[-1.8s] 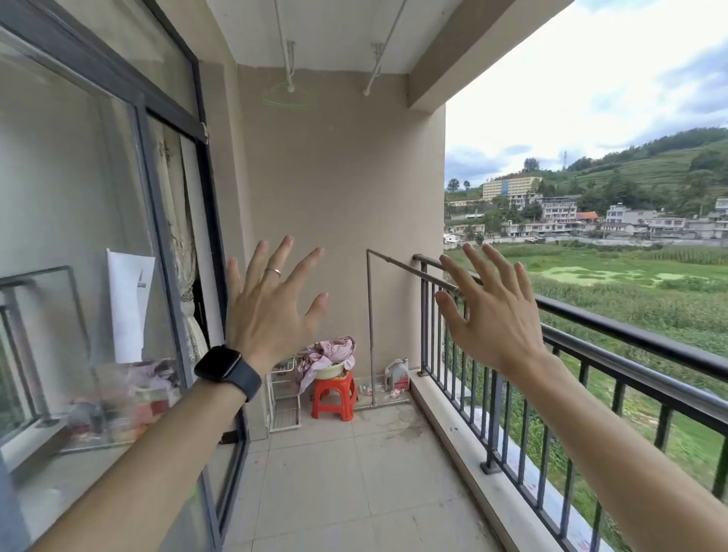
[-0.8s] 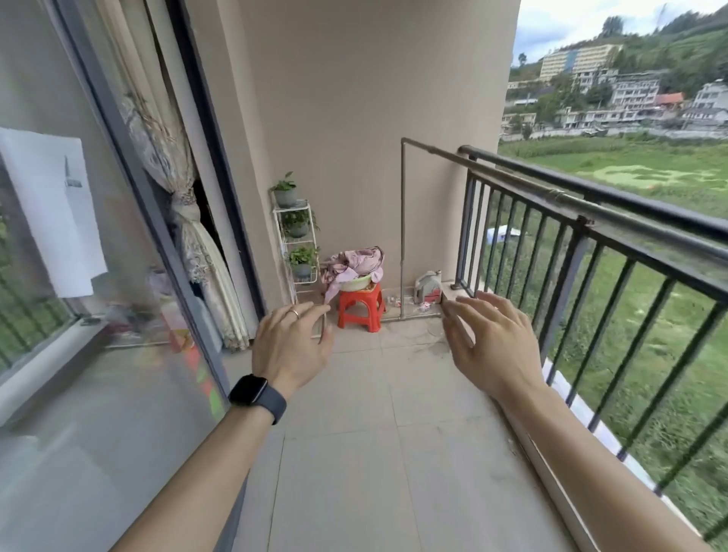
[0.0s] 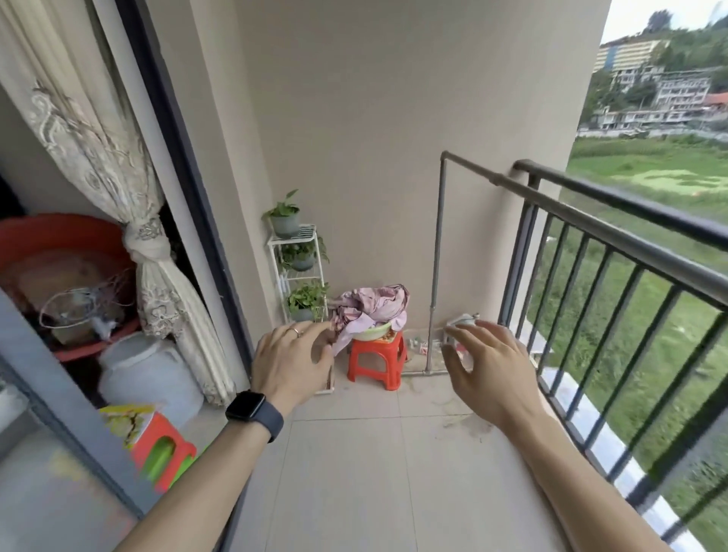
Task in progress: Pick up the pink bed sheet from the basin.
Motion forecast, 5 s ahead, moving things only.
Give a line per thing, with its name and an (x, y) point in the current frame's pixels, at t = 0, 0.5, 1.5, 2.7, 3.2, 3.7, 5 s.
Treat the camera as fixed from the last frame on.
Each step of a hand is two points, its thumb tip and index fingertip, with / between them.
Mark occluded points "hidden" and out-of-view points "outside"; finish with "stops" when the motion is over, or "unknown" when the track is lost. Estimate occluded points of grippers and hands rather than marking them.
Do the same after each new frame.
pink floral bed sheet: (370, 308) (370, 308) (370, 308) (370, 300) (372, 277) (370, 289) (374, 223)
left hand: (328, 344)/(329, 322) (329, 269)/(330, 259) (356, 272)/(356, 271) (364, 290)/(365, 288) (355, 252)/(364, 244) (363, 288)/(372, 284) (372, 166)/(374, 164)
right hand: (449, 351)/(449, 333) (402, 265)/(402, 256) (385, 264)/(385, 261) (382, 288)/(387, 289) (391, 269)/(408, 269) (382, 279)/(374, 293) (389, 238)/(386, 241)

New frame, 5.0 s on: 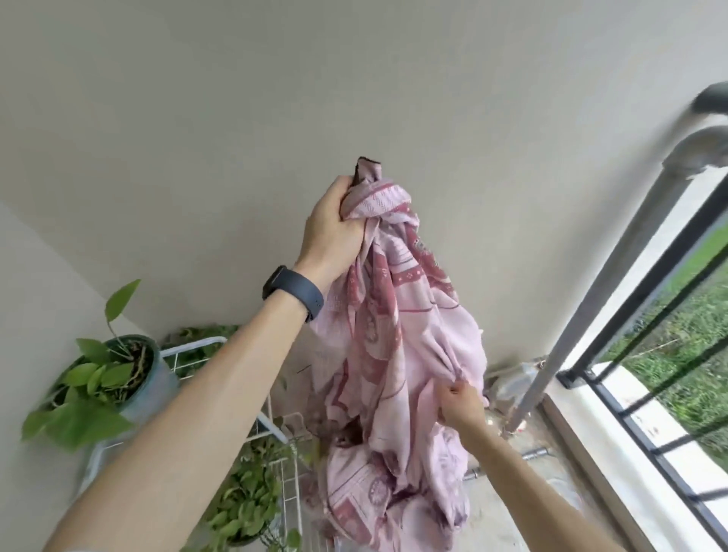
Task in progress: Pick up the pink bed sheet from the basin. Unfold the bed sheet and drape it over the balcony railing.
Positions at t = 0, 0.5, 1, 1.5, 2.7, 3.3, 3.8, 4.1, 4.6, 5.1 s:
pink floral bed sheet: (396, 364) (415, 379) (398, 259) (430, 243) (437, 114) (565, 53) outside hidden hidden hidden
left hand: (370, 209)/(373, 196) (393, 239)/(377, 198) outside (458, 123)/(335, 39) outside outside unknown
right hand: (438, 383)/(433, 398) (436, 190)/(426, 200) (431, 292)/(444, 311) outside/(400, 3) outside outside unknown

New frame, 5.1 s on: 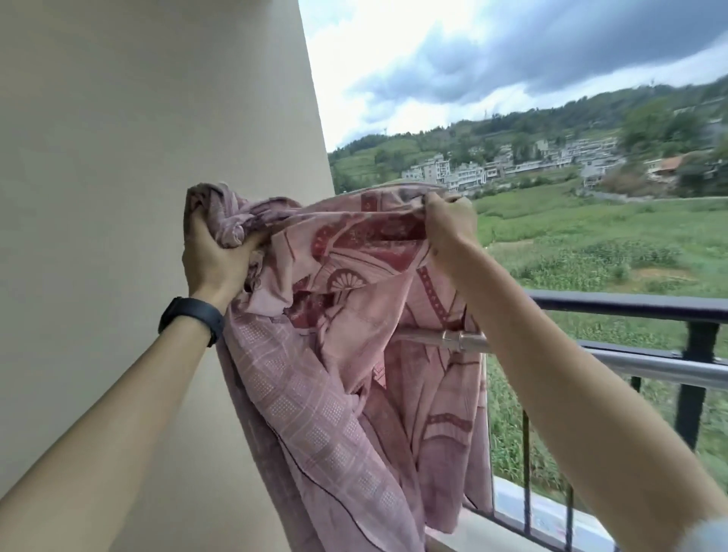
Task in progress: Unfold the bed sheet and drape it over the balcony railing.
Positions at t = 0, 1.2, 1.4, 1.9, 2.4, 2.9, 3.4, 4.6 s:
pink floral bed sheet: (353, 347) (441, 500) (433, 510) (419, 528) (427, 524) (439, 505) (422, 498) (467, 440)
left hand: (266, 223)/(218, 203) outside outside outside outside outside outside (436, 263)/(445, 251)
right hand: (426, 202)/(420, 212) (537, 487)/(544, 488) (689, 533)/(677, 532) outside outside outside outside (573, 357)/(594, 284)

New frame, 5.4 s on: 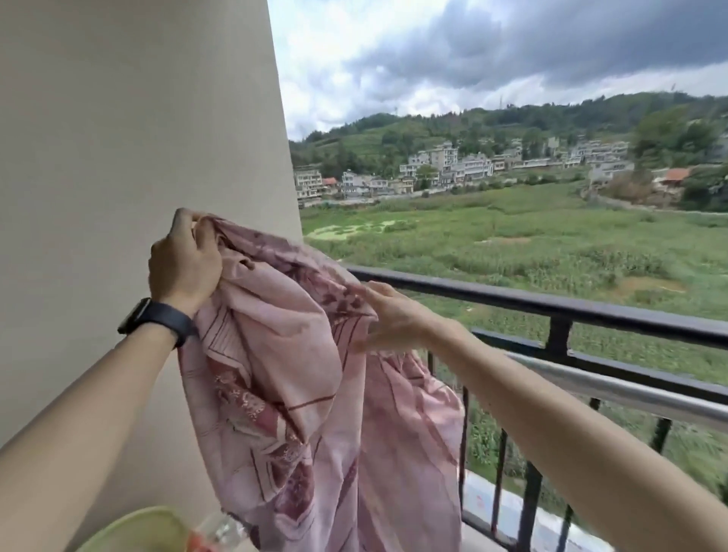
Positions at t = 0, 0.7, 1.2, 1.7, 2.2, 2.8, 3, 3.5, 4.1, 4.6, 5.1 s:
pink floral bed sheet: (324, 393) (400, 449) (350, 418) (281, 381) (283, 392) (219, 375) (242, 367) (230, 327) (209, 353) (201, 314) (220, 353)
left hand: (202, 223)/(204, 227) (458, 484)/(422, 492) (311, 325)/(305, 293) (284, 315)/(287, 306) (246, 354)/(249, 333) (181, 314)/(165, 309) (175, 298)/(173, 299) (221, 214)/(233, 207) (178, 319)/(183, 319) (165, 205)/(172, 203) (208, 253)/(217, 252)
right hand: (355, 349)/(348, 284) (470, 324)/(453, 307) (362, 336)/(383, 325) (352, 332)/(357, 343) (353, 402)/(365, 415) (205, 316)/(225, 293) (200, 296)/(210, 276) (265, 224)/(270, 228) (187, 276)/(201, 276) (242, 233)/(251, 245) (221, 279)/(248, 298)

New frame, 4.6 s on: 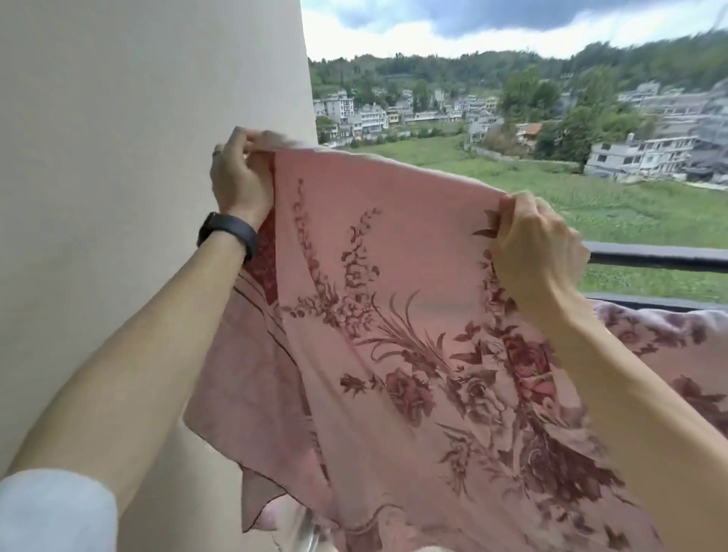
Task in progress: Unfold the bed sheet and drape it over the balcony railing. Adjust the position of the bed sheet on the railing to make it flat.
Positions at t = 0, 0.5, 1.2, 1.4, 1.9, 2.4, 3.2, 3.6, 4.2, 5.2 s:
pink floral bed sheet: (421, 364) (557, 446) (640, 487) (679, 482) outside (620, 476) (630, 486) (607, 492) (633, 463) (705, 520)
left hand: (257, 148)/(266, 144) (389, 244)/(388, 239) (501, 229)/(488, 249) (602, 164)/(600, 187) (575, 257)/(554, 260) (420, 281)/(413, 288) (420, 356)/(400, 340) (464, 398)/(436, 356) (441, 444)/(433, 446) (471, 352)/(466, 345)
right hand: (513, 199)/(513, 221) (524, 298)/(555, 325) outside/(727, 320) outside outside (561, 297)/(573, 313) (437, 320)/(472, 289) (613, 345)/(590, 315) (502, 445)/(582, 420) (537, 343)/(560, 289)

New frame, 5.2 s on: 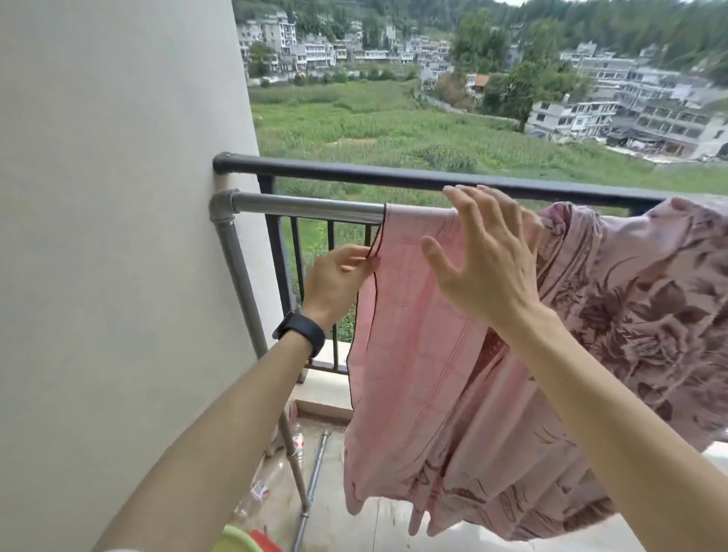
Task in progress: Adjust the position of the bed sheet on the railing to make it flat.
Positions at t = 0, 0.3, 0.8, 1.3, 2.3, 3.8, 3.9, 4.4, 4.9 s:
pink floral bed sheet: (535, 364) (516, 349) (460, 340) (434, 338) (462, 336) (623, 365) (615, 363) (667, 366) outside
left hand: (380, 257)/(377, 253) (326, 247)/(321, 253) (295, 195)/(291, 193) (210, 159)/(213, 158) (277, 159)/(267, 183) (689, 230)/(628, 240) (682, 229)/(618, 238) outside/(723, 220) outside/(689, 236)
right hand: (428, 240)/(452, 193) (387, 214)/(387, 202) (314, 196)/(345, 217) (345, 195)/(368, 204) (460, 180)/(471, 211) outside outside outside outside

